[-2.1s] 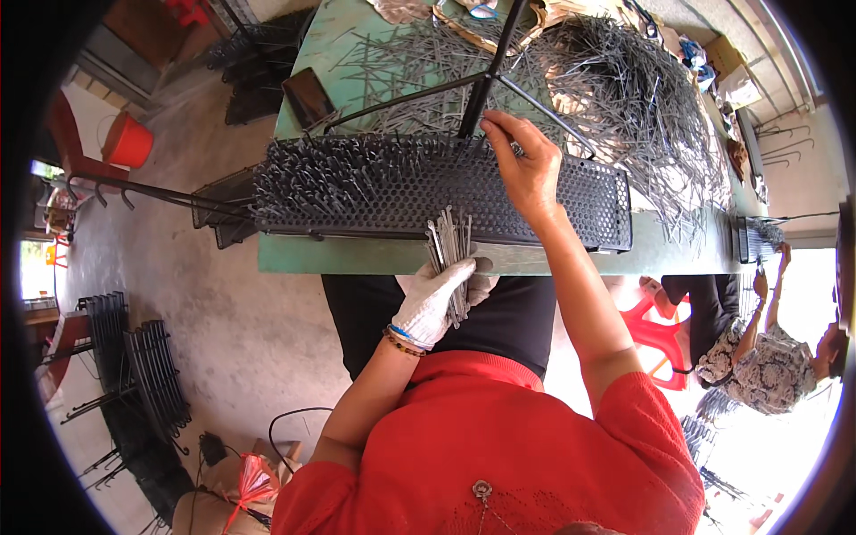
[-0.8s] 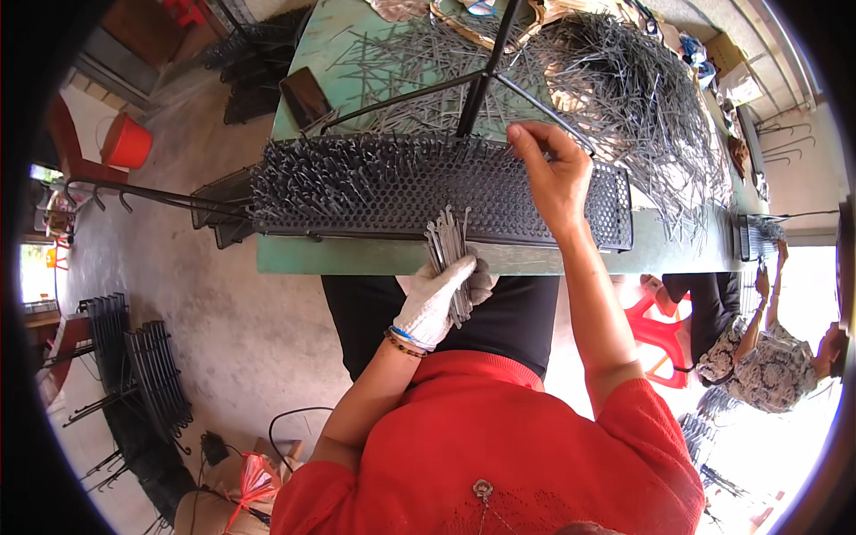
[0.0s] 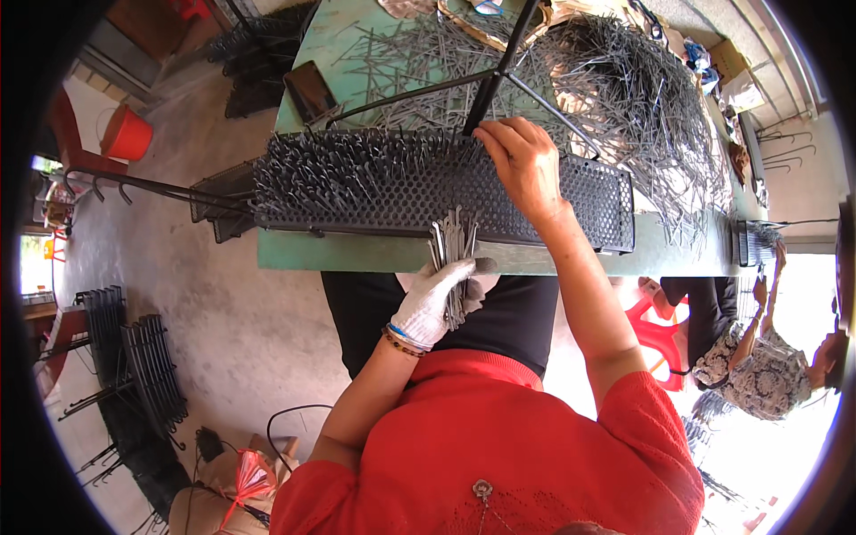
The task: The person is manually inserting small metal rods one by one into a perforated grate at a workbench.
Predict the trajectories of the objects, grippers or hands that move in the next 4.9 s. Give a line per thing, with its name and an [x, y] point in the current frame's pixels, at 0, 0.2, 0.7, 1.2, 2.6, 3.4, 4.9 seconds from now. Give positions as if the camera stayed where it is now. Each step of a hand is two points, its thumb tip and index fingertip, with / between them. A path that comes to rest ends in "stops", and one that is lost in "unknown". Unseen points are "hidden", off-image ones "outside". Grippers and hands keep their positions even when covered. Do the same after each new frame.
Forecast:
bundle of thin metal rods: [453, 254] [448, 254] [431, 257] [434, 255] [432, 256] [431, 258] [448, 255]
left hand: [466, 266]/[476, 260] [466, 269]/[479, 252] [449, 276]/[464, 257] [453, 276]/[464, 251] [449, 283]/[460, 256] [451, 282]/[461, 251] [468, 277]/[476, 255]
right hand: [485, 137]/[488, 128] [483, 134]/[488, 128] [482, 212]/[483, 207] [478, 247]/[475, 247] [467, 255]/[469, 244] [530, 222]/[503, 225] [502, 243]/[503, 243]

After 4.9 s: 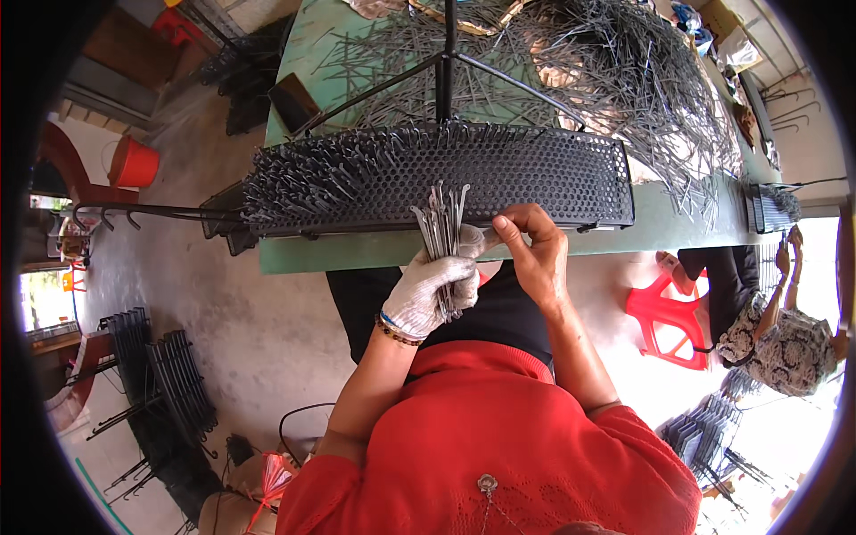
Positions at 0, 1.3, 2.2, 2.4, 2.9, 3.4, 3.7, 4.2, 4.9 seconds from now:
bundle of thin metal rods: [443, 241] [423, 237] [456, 245] [447, 246] [433, 241] [430, 242] [428, 244] [430, 240] [437, 242]
thin metal rod: hidden hidden [473, 224] [466, 223] [485, 139] [445, 130] [428, 133] [427, 134] hidden
left hand: [464, 260]/[472, 238] [450, 253]/[456, 229] [478, 258]/[485, 256] [471, 254]/[480, 247] [451, 242]/[463, 235] [447, 247]/[460, 243] [445, 252]/[458, 243] [446, 251]/[458, 243] [456, 252]/[466, 242]
right hand: [496, 223]/[499, 224] [557, 202]/[547, 206] [481, 206]/[480, 198] [475, 198]/[471, 196] [504, 135]/[497, 130] [456, 113]/[456, 102] [439, 128]/[437, 117] [439, 142]/[432, 127] [452, 193]/[454, 194]

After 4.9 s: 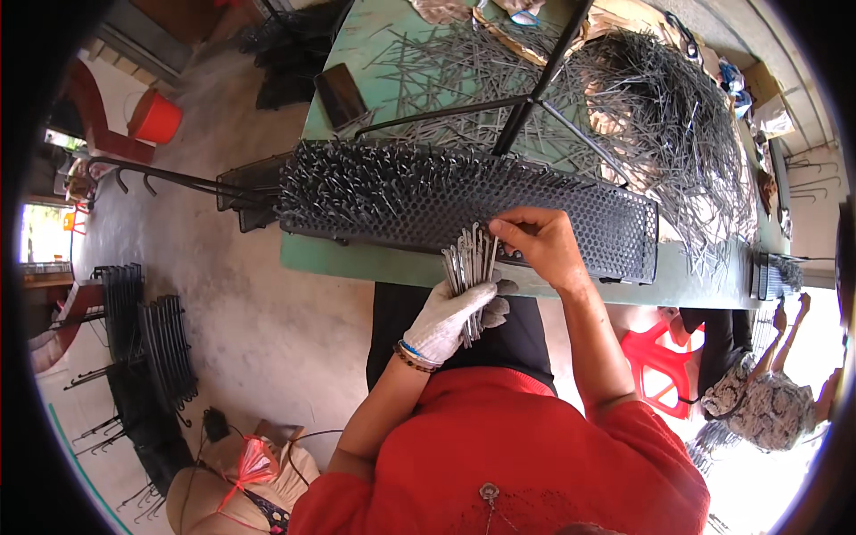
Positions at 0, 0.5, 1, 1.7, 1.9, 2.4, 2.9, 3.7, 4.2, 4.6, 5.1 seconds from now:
thin metal rod: [492, 254] [512, 165] [486, 162] hidden hidden hidden hidden hidden hidden hidden hidden
thin metal rod: hidden hidden hidden [493, 255] [505, 247] [507, 163] [494, 163] [486, 172] hidden hidden hidden
right hand: [495, 227]/[494, 226] [521, 155]/[521, 148] [497, 168]/[499, 158] [493, 229]/[496, 232] [512, 210]/[509, 217] [519, 154]/[521, 140] [502, 164]/[506, 148] [499, 182]/[497, 164] [504, 172]/[505, 158] [505, 203]/[509, 194] [540, 178]/[537, 174]

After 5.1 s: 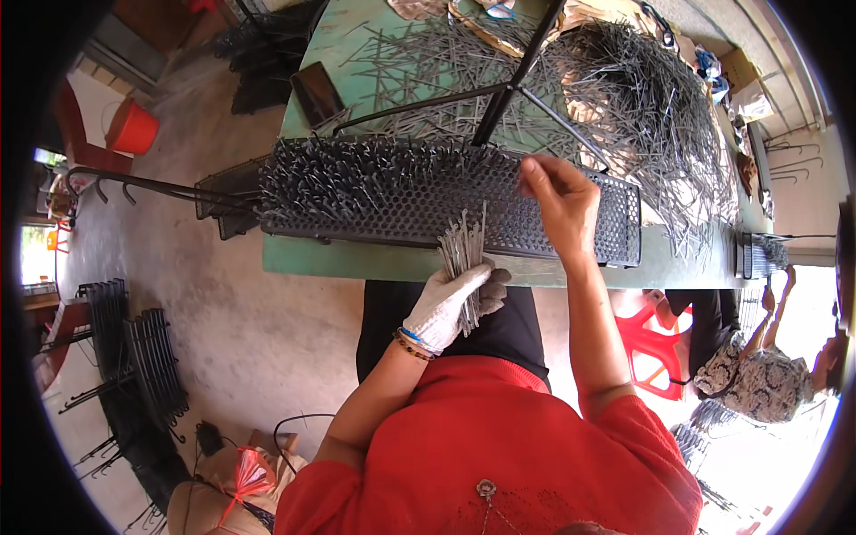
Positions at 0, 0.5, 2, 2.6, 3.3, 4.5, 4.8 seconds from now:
thin metal rod: [515, 190] [476, 161] [488, 162] [490, 159] hidden hidden hidden
thin metal rod: hidden hidden hidden hidden [484, 251] [506, 158] [502, 158]
right hand: [524, 166]/[521, 163] [489, 159]/[491, 144] [500, 162]/[503, 148] [500, 161]/[504, 149] [491, 228]/[488, 228] [516, 150]/[521, 138] [512, 153]/[517, 139]

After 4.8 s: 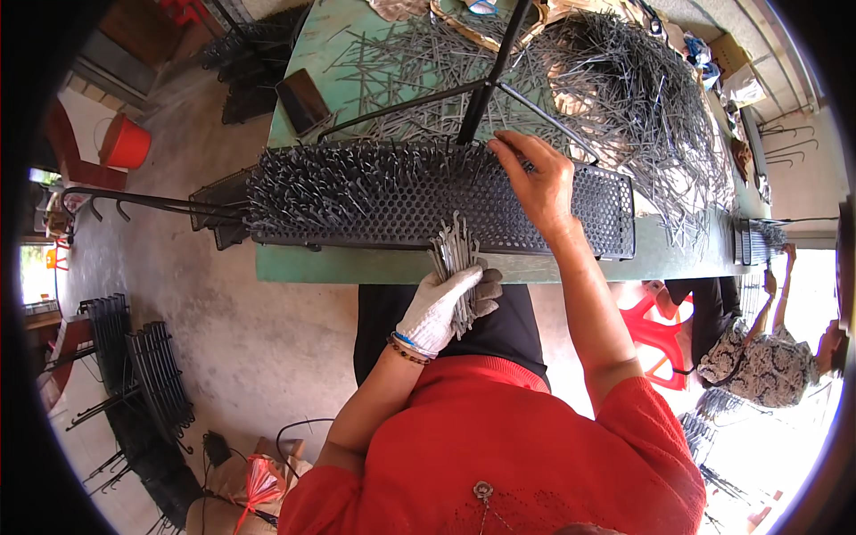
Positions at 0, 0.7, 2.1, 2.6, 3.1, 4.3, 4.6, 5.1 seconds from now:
bundle of thin metal rods: [457, 262] [456, 263] [444, 256] [439, 259] stops
thin metal rod: hidden hidden [464, 258] [466, 159] [458, 157] [438, 154] [436, 161] [434, 165]
left hand: [473, 271]/[481, 266] [473, 271]/[482, 264] [456, 261]/[470, 257] [456, 266]/[466, 265] stops
right hand: [497, 149]/[501, 134] [492, 153]/[495, 136] [465, 235]/[467, 234] [474, 148]/[475, 139] [467, 147]/[469, 137] [448, 151]/[449, 138] [447, 158]/[446, 145] [444, 163]/[447, 149]

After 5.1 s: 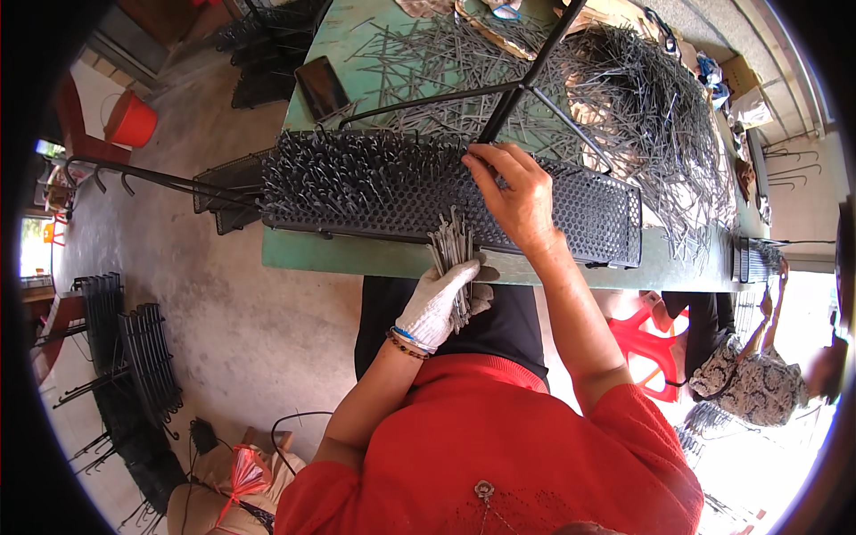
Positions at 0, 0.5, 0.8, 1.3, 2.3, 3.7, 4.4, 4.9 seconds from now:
thin metal rod: hidden hidden hidden [490, 225] [502, 163] [499, 166] [475, 168] [489, 159]
right hand: [473, 163]/[477, 149] [466, 167]/[471, 154] [480, 177]/[484, 168] [504, 182]/[501, 185] [512, 152]/[513, 140] [510, 160]/[511, 147] [487, 170]/[486, 157] [501, 156]/[499, 143]

